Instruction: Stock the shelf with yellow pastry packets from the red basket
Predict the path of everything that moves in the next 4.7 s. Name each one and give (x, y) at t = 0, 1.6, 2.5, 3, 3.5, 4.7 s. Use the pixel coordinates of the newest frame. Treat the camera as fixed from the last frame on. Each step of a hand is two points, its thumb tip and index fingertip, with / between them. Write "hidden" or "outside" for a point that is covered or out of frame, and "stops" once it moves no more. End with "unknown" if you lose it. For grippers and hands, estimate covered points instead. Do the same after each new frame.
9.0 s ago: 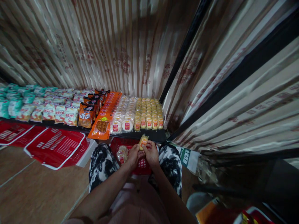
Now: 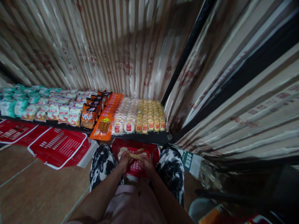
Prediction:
yellow pastry packet: (135, 156) (144, 151) (153, 137) (153, 130) (153, 127) (151, 127)
right hand: (139, 157)/(141, 156) (149, 149)/(151, 145) (154, 140)/(155, 137) (152, 135)/(155, 131) unknown

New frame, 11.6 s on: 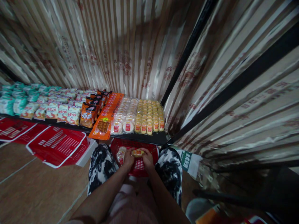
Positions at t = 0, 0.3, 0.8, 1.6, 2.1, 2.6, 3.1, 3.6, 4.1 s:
yellow pastry packet: (137, 153) (137, 151) (140, 152) (151, 143) (157, 135) (158, 131) stops
left hand: (134, 157)/(135, 149) (133, 154)/(135, 148) (136, 152)/(141, 146) (146, 145)/(148, 137) (151, 142)/(154, 135) (149, 141)/(156, 133) (148, 140)/(154, 133) (150, 140)/(154, 134) (152, 140)/(155, 135)
right hand: (142, 152)/(140, 150) (141, 154)/(140, 150) (140, 155)/(140, 150) (150, 145)/(153, 142) (155, 137)/(159, 135) (156, 132)/(159, 131) (156, 131)/(160, 129) (157, 134)/(159, 132) (157, 135)/(158, 132)

